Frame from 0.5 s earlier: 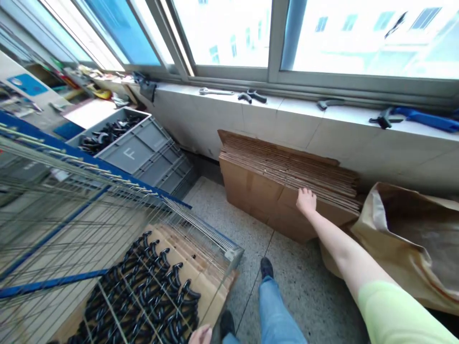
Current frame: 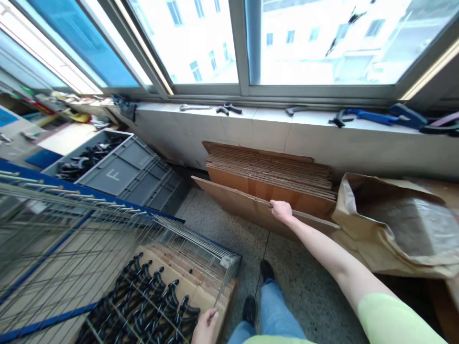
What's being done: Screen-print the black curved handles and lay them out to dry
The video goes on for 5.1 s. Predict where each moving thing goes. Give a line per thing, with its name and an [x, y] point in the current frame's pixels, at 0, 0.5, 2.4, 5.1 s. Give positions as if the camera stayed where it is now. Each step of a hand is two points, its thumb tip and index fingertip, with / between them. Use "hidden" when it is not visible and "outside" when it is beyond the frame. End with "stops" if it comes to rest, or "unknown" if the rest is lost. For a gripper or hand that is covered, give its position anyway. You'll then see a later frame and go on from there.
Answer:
wire mesh cart shelf: [158, 287] [180, 302] hidden hidden
flat cardboard sheet: [258, 211] [300, 225] outside outside
left hand: [217, 313]/[219, 312] [250, 306]/[251, 294] unknown

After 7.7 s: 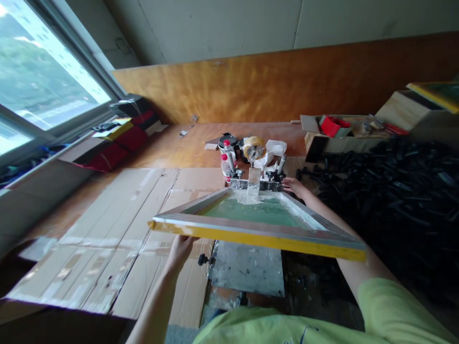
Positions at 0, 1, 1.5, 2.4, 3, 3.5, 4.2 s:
yellow-edged printing screen frame: [255, 215] [247, 254] [248, 252] [243, 254] [252, 204] [252, 204] [251, 246]
small wooden squeegee: [254, 180] [248, 206] [239, 234] [243, 199] stops
black curved handle: hidden hidden hidden hidden [221, 256] [189, 264] hidden
left hand: [200, 231]/[199, 230] [214, 254]/[215, 238] [215, 254]/[216, 239] [194, 239]/[207, 232] [220, 250]/[226, 259] [195, 250]/[193, 257] [192, 236]/[207, 227]
right hand: [284, 181]/[280, 181] [249, 208]/[249, 203] [250, 231]/[248, 232] [272, 188]/[273, 178] [247, 257]/[246, 253] [294, 237]/[288, 236] unknown

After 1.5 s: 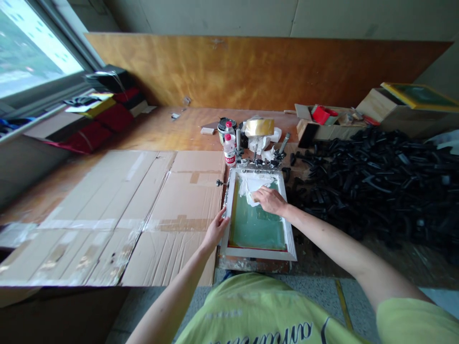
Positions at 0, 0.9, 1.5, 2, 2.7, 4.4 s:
yellow-edged printing screen frame: [258, 215] [265, 205] [268, 168] [268, 168] [265, 206] [268, 181]
small wooden squeegee: [254, 197] [264, 160] stops
black curved handle: hidden hidden [239, 216] [207, 227] hidden [209, 231]
black curved handle: hidden hidden hidden [298, 197] hidden [264, 198]
left hand: [229, 218]/[226, 209] [221, 195]/[227, 194] [235, 213]/[239, 223] [209, 217]/[206, 224] [218, 194]/[226, 191] [219, 172]/[227, 171]
right hand: [260, 198]/[257, 199] [279, 161]/[279, 152] [259, 217]/[257, 216] [294, 203]/[289, 203] unknown

